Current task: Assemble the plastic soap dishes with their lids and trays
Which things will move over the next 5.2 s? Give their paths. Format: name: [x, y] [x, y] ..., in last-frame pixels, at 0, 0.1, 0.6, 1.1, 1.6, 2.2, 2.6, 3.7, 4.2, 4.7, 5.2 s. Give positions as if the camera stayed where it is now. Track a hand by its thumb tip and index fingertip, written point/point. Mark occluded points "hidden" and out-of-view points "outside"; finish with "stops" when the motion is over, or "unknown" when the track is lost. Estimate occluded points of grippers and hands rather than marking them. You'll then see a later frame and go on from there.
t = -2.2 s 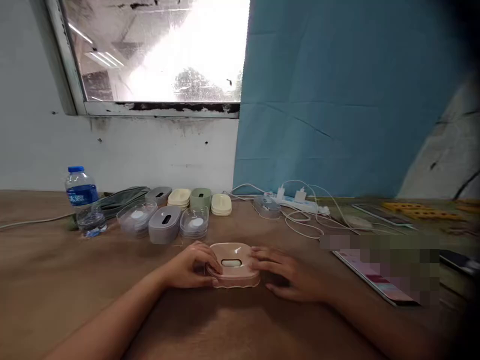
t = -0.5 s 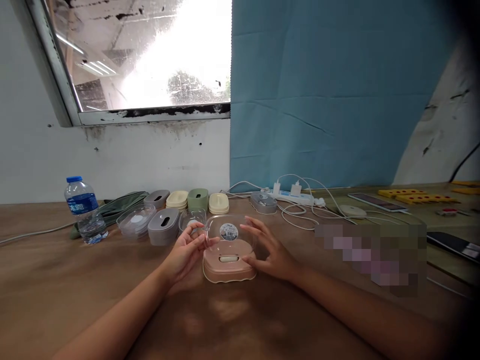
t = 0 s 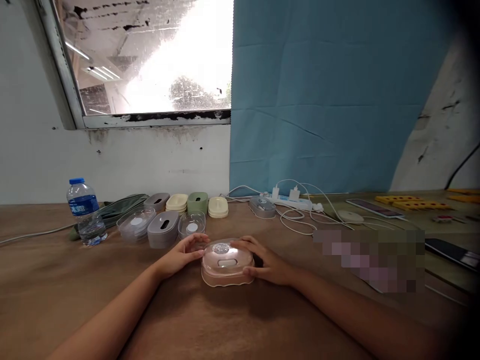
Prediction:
pink soap dish tray on cream base: [227, 267] [227, 268] [230, 267] [233, 268] [256, 196] [256, 198] [263, 200] stops
clear plastic lid: [227, 255] [227, 256] [229, 255] [233, 257] [257, 192] [256, 195] [263, 195] stops
cream soap dish base: [217, 204] [217, 204] [217, 204] [217, 204] [217, 204] [217, 204] [216, 205] [231, 271] stops
clear plastic lid: [192, 224] [192, 224] [192, 224] [192, 224] [192, 224] [192, 224] [191, 226] [196, 216] [223, 234] [250, 229] [259, 232]
left hand: [204, 252]/[208, 239] [205, 252]/[209, 241] [208, 249]/[214, 246] [209, 250]/[217, 247] [194, 237]/[197, 237] [189, 237]/[193, 237] [188, 238]/[193, 237] [192, 229]/[189, 229] [204, 238]/[199, 236] [197, 233]/[197, 221] [172, 228]/[173, 225]
right hand: [244, 275]/[232, 246] [247, 284]/[232, 244] [251, 287]/[236, 248] [255, 292]/[240, 253] [255, 207]/[266, 192] [249, 199]/[259, 186] [214, 214]/[215, 209] [261, 264]/[242, 257] [256, 256]/[249, 234] [257, 249]/[259, 218] [260, 247]/[267, 227]

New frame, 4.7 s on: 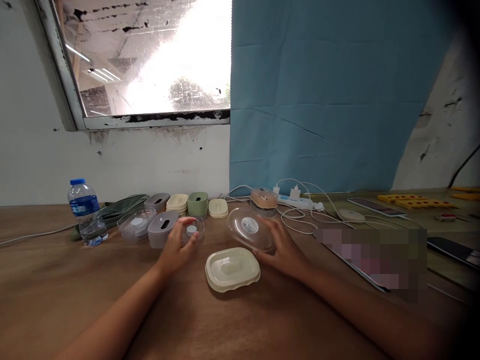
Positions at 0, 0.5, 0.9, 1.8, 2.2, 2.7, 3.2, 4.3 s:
cream soap dish base: [233, 269] [233, 269] [233, 269] [233, 280] [232, 272] [235, 276] [237, 275] hidden
clear plastic lid: [250, 228] [259, 232] [262, 238] [261, 232] [260, 226] [235, 250] [237, 252] [243, 211]
grey slotted soap tray: [162, 224] [167, 220] [225, 245] [232, 261] [232, 256] [235, 260] [237, 261] [243, 219]
left hand: [197, 233]/[197, 220] [172, 228]/[173, 225] [216, 267]/[225, 254] [211, 282]/[225, 274] [213, 276]/[219, 239] [218, 278]/[209, 232] [219, 278]/[220, 239] [204, 254]/[211, 237]
right hand: [257, 248]/[258, 217] [260, 246]/[267, 226] [259, 261]/[253, 228] [265, 243]/[258, 225] [263, 235]/[261, 220] [254, 268]/[240, 245] [255, 274]/[243, 247] [247, 230]/[244, 213]

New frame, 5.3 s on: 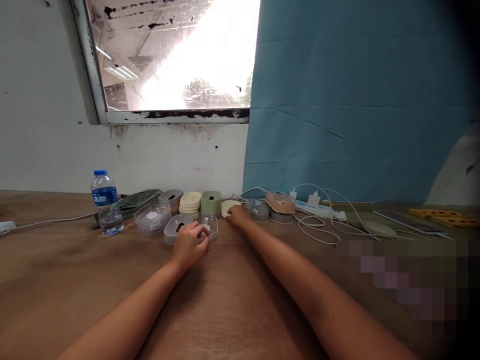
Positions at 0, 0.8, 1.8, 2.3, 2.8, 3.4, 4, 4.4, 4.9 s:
cream soap dish base: [229, 208] [244, 274] [259, 293] [259, 297] [256, 298] [255, 297] [253, 294] stops
grey slotted soap tray: [176, 229] [181, 225] [252, 268] [254, 275] stops
clear plastic lid: [209, 226] [209, 226] [209, 226] [209, 226] [209, 226] [211, 228] [205, 229] [202, 222] [230, 232]
left hand: [206, 237]/[209, 238] [188, 239]/[185, 228] [239, 294]/[250, 279] [239, 302]/[251, 287] [224, 251]/[235, 244] [202, 245]/[209, 238] [197, 242]/[202, 243] [193, 233]/[198, 232] [212, 237]/[208, 227]
right hand: [227, 213]/[228, 209] [275, 293]/[266, 282] [278, 302]/[263, 262] [282, 303]/[262, 280] [282, 301]/[261, 280] [281, 297]/[262, 280] [279, 296]/[260, 277] [277, 294]/[260, 276] [272, 276]/[269, 236]

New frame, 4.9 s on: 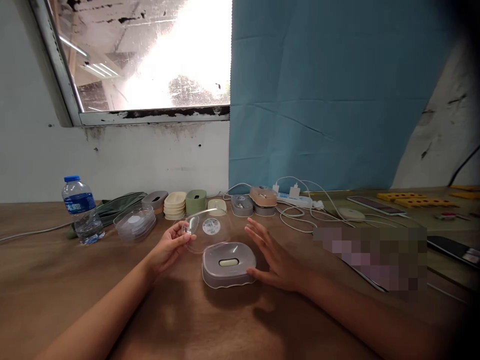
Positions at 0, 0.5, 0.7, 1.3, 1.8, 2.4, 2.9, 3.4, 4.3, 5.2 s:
cream soap dish base: [229, 284] [229, 284] [229, 284] [226, 289] [232, 271] hidden hidden hidden hidden hidden
grey slotted soap tray: [229, 265] [229, 265] [229, 265] [226, 273] [234, 259] [236, 200] [243, 199] stops
clear plastic lid: [208, 229] [231, 250] [229, 257] [227, 260] [235, 247] [237, 194] [243, 192] stops
cream soap dish base: [217, 207] [217, 207] [217, 207] [217, 207] [217, 207] [217, 207] [217, 207] [217, 208] [225, 257] [226, 258]
green slotted soap tray: [196, 198] [196, 198] [196, 198] [196, 198] [196, 198] [196, 198] [196, 198] [196, 198] [196, 198] [205, 190]
clear plastic lid: hidden [185, 228] [185, 228] [185, 228] [185, 228] [185, 228] [183, 228] [169, 227] [169, 227] [164, 229]
left hand: [190, 236]/[188, 226] [211, 253]/[212, 246] [211, 248]/[213, 242] [208, 255]/[215, 246] [183, 229]/[183, 225] [171, 226]/[171, 226] [184, 242]/[187, 240] [179, 238]/[177, 238] [178, 231]/[173, 221] [205, 209]/[210, 201]
right hand: [249, 267]/[244, 229] [252, 266]/[241, 236] [254, 280]/[238, 240] [254, 293]/[232, 253] [252, 278]/[242, 247] [233, 200]/[240, 192] [221, 212]/[218, 200] [214, 219]/[215, 212] [252, 271]/[244, 265] [255, 272]/[244, 260]

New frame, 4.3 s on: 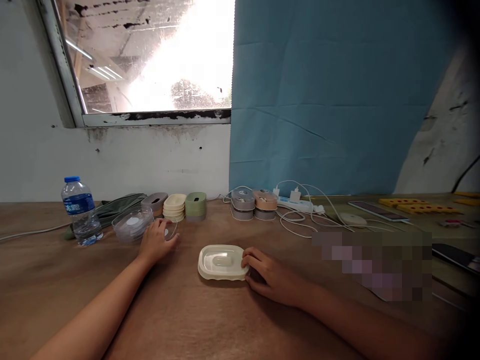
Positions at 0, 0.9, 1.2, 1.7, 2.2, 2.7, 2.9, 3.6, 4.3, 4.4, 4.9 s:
cream soap dish base: [223, 262] [224, 262] [224, 262] [224, 275] [224, 278] stops
green slotted soap tray: [196, 200] [205, 193] [202, 218] [224, 255] [224, 258] [224, 262] stops
clear plastic lid: [167, 230] [161, 232] [161, 232] [161, 232] [161, 232] [161, 232] [164, 228] [193, 224] [221, 252] stops
left hand: [176, 234]/[172, 224] [204, 212]/[209, 204] [198, 238]/[202, 225] [203, 269]/[211, 265] [204, 270]/[211, 270] [200, 255]/[208, 249] [169, 243]/[174, 229] [190, 230]/[185, 223] [202, 237]/[206, 237] [206, 242]/[210, 239] [209, 252]/[211, 245]
right hand: [250, 276]/[242, 270] [253, 278]/[243, 265] [254, 279]/[241, 260] [254, 278]/[238, 249] [254, 279]/[237, 258] [253, 281]/[237, 258] [254, 280]/[237, 257] [253, 278]/[236, 248] [252, 278]/[234, 251] stops

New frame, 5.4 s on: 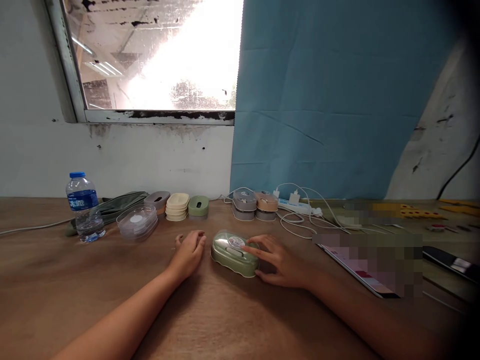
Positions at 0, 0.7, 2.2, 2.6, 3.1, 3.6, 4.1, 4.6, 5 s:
green slotted soap tray: [235, 258] [220, 210] [229, 208] stops
clear plastic lid: [235, 246] [221, 203] [228, 200] stops
green slotted soap tray: [198, 205] [198, 205] [263, 239] [265, 238] [259, 239] [245, 239] [232, 260] stops
cream soap dish base: [178, 200] [178, 200] [182, 198] [213, 214] [225, 256] [232, 265] [230, 278] stops
left hand: [205, 237]/[207, 234] [194, 240]/[197, 242] [185, 205]/[186, 205] [207, 228]/[208, 221] [216, 278]/[219, 255] [223, 284]/[211, 236] [214, 286]/[210, 231] [190, 233]/[196, 223] [137, 222]/[143, 208]
right hand: [259, 269]/[241, 249] [215, 214]/[216, 207] [278, 258]/[266, 237] [282, 247]/[275, 224] [258, 253]/[260, 238] [259, 265]/[252, 247] [254, 280]/[239, 260] [259, 290]/[237, 254] unknown

